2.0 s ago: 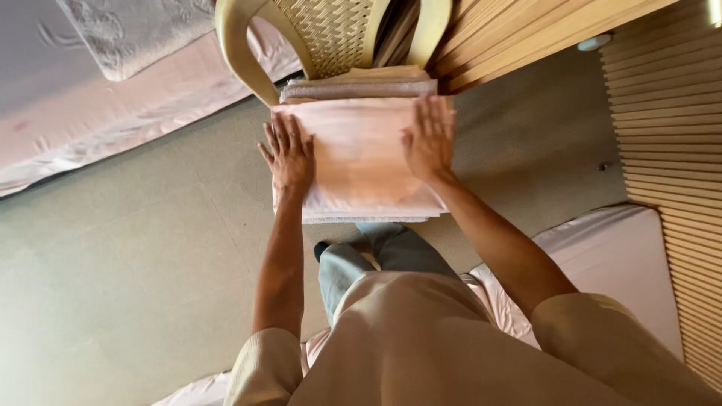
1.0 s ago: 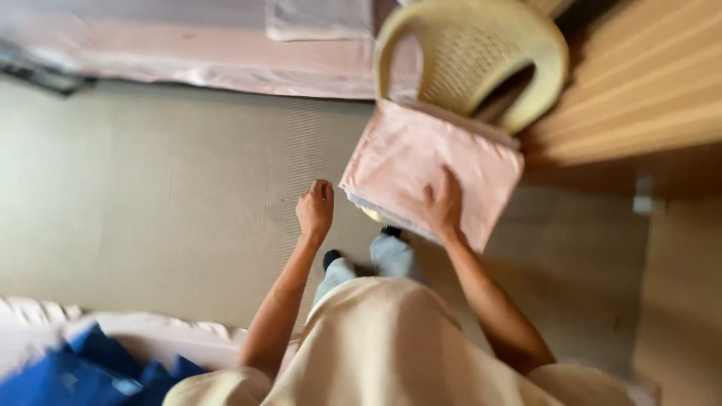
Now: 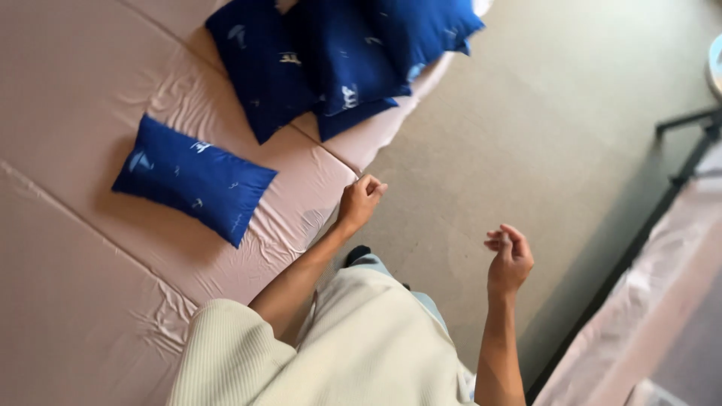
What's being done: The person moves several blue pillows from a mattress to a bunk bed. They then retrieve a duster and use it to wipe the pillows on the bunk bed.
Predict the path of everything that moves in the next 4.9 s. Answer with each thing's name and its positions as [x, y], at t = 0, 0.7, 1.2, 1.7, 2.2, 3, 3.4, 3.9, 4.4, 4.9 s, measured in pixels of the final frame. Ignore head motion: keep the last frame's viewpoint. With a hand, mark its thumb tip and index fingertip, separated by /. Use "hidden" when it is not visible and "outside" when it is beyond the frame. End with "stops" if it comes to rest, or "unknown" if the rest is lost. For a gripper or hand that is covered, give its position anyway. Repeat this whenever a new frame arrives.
blue pillow with anchor and wave print: [194, 180] [194, 180] [194, 180] [222, 183] [214, 182] [278, 9] stops
blue pillow with boat and anchor print: [423, 28] [423, 28] [423, 28] [423, 28] [423, 28] [423, 28] [423, 28] [423, 28] [423, 28] [365, 4]
left hand: [386, 189]/[378, 192] [249, 141]/[246, 135] [172, 206]/[166, 202] [222, 210]/[205, 226] [182, 191]/[191, 202] [204, 107]/[201, 103] [237, 124]/[242, 119] [322, 81]/[320, 99] [350, 68]/[353, 74] [373, 24]/[370, 36]
right hand: [507, 235]/[502, 227] [361, 67]/[350, 65] [238, 123]/[234, 114] [259, 158]/[271, 149] [216, 151]/[232, 153] [333, 56]/[337, 44] [380, 104]/[381, 95] [493, 121]/[496, 118] [465, 90]/[471, 86] outside

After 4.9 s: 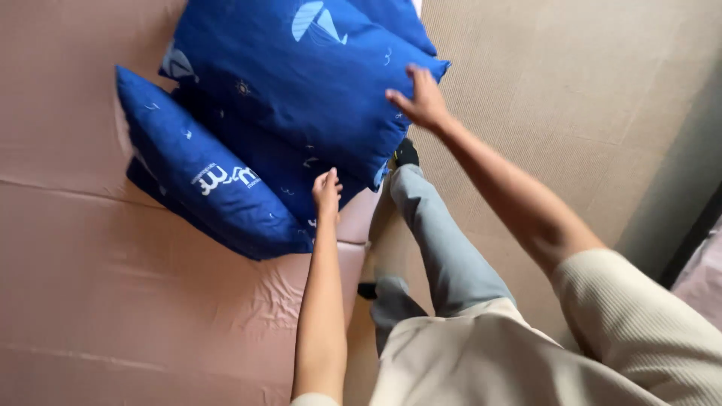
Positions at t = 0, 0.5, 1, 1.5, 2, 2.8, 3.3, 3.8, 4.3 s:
blue pillow with boat and anchor print: [299, 79] [306, 99] [446, 154] [615, 247] [665, 262] outside stops
left hand: [332, 172]/[334, 173] [322, 171]/[329, 173] [398, 239]/[364, 216] outside outside outside outside [618, 226]/[617, 223] [364, 300]/[365, 295]
right hand: [387, 93]/[407, 67] [365, 94]/[377, 80] [551, 299]/[572, 316] outside outside outside outside outside/[720, 185] [457, 213]/[451, 201]

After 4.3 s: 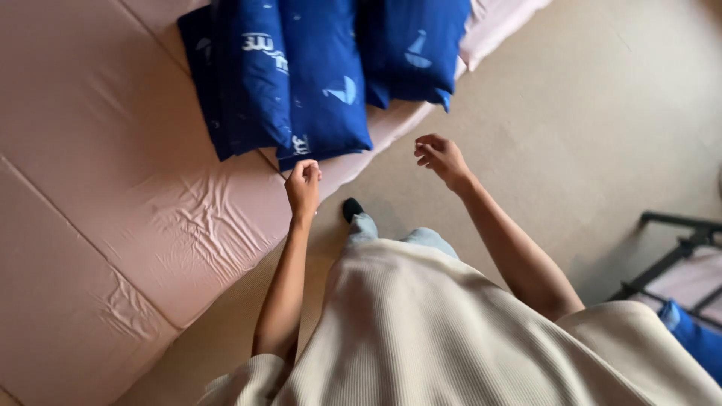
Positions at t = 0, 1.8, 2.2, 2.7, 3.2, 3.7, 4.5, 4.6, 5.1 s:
blue pillow with anchor and wave print: [250, 73] [403, 128] [469, 239] [502, 365] outside outside stops
left hand: [317, 167]/[319, 166] [334, 110]/[330, 103] [481, 260]/[499, 232] outside outside outside [492, 284]/[482, 288] [441, 259]/[435, 262] [265, 187]/[268, 189]
right hand: [417, 145]/[416, 143] [430, 128]/[435, 132] [486, 317]/[484, 311] outside outside outside [548, 339]/[546, 329] [522, 313]/[520, 301] [359, 169]/[360, 163]

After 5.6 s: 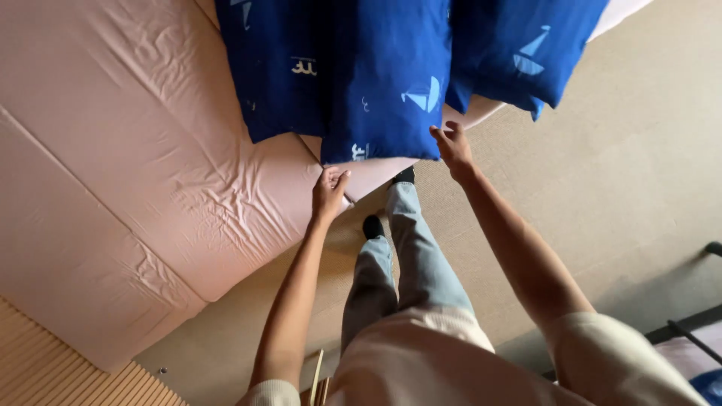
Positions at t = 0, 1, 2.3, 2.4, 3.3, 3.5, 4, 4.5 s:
blue pillow with sailboat and logo: [386, 79] [386, 119] [545, 401] outside outside stops
left hand: [351, 174]/[340, 172] [320, 133]/[317, 142] outside outside outside outside outside [451, 297]/[451, 293]
right hand: [431, 128]/[447, 128] [444, 118]/[439, 136] outside outside outside outside outside [600, 312]/[590, 301]

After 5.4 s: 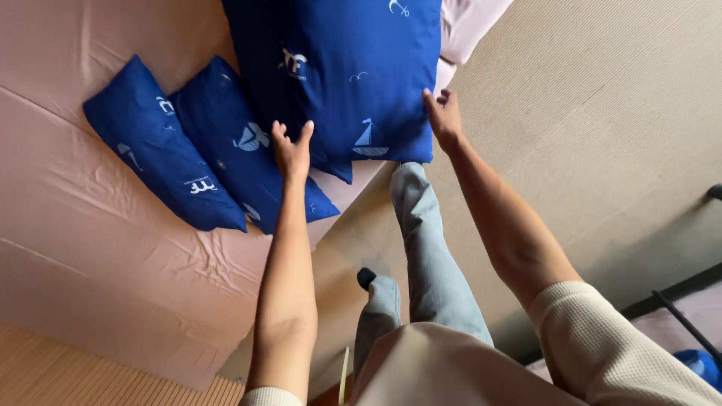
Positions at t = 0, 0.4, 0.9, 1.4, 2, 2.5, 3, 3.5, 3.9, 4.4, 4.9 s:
blue pillow with large sailboat print: [367, 73] [351, 60] [373, 91] [416, 307] outside outside outside outside outside stops
left hand: [311, 127]/[275, 124] [319, 104]/[288, 105] [321, 114]/[299, 110] [332, 357]/[322, 332] outside outside outside outside outside outside outside
right hand: [423, 90]/[440, 94] [426, 66]/[429, 81] [471, 88]/[452, 107] [507, 364]/[478, 339] outside outside outside outside outside outside outside

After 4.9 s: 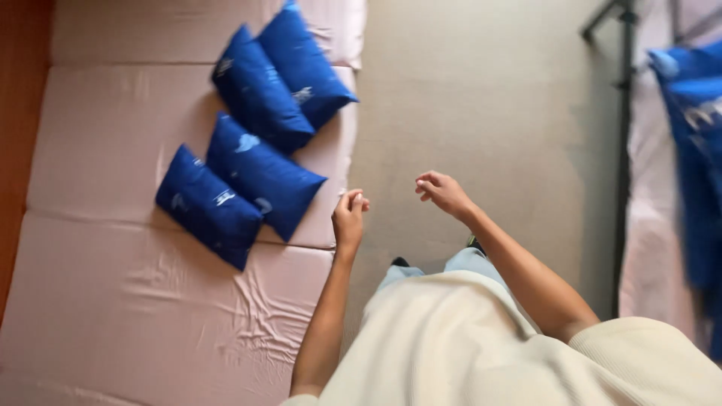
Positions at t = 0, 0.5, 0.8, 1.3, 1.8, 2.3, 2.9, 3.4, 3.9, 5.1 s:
blue pillow with seagull and logo print: [259, 90] [259, 90] [259, 90] [267, 119] [222, 42] [299, 37] [495, 170] outside outside hidden
left hand: [361, 197]/[365, 193] [261, 164]/[263, 162] [251, 139]/[254, 142] [262, 121]/[265, 127] [238, 127]/[244, 140] [263, 67]/[274, 94] [484, 94]/[468, 104] outside [654, 158]/[652, 147] [253, 108]/[255, 107]
right hand: [422, 182]/[419, 182] [305, 123]/[310, 125] [286, 107]/[300, 106] [280, 126]/[287, 112] [256, 56]/[254, 53] outside/[317, 6] [544, 216]/[518, 234] outside [706, 219]/[700, 222] [309, 61]/[316, 59]

